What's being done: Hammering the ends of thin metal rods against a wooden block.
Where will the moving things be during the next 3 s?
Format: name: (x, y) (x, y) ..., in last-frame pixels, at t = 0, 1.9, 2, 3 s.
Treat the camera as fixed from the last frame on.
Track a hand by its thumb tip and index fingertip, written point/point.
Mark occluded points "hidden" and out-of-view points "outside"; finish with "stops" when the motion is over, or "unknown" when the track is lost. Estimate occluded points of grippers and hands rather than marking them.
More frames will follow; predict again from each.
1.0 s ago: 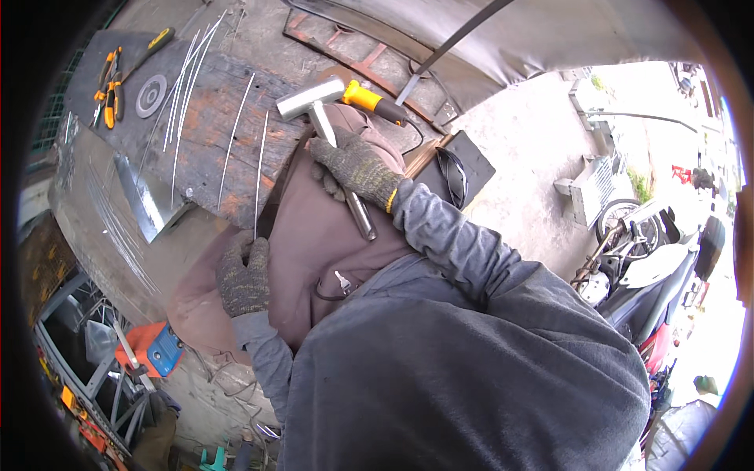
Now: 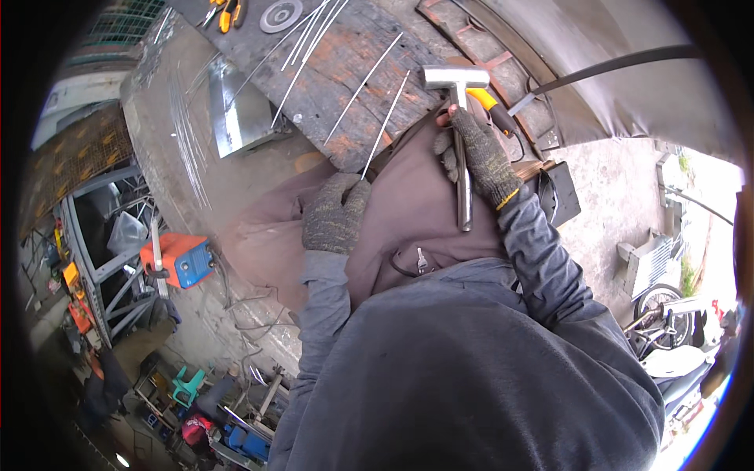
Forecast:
thin metal rod: (384, 125) (398, 115) (397, 114) (373, 136)
left hand: (360, 191)/(357, 184) (444, 145)/(381, 104) (441, 142)/(377, 102) (361, 204)/(352, 191)

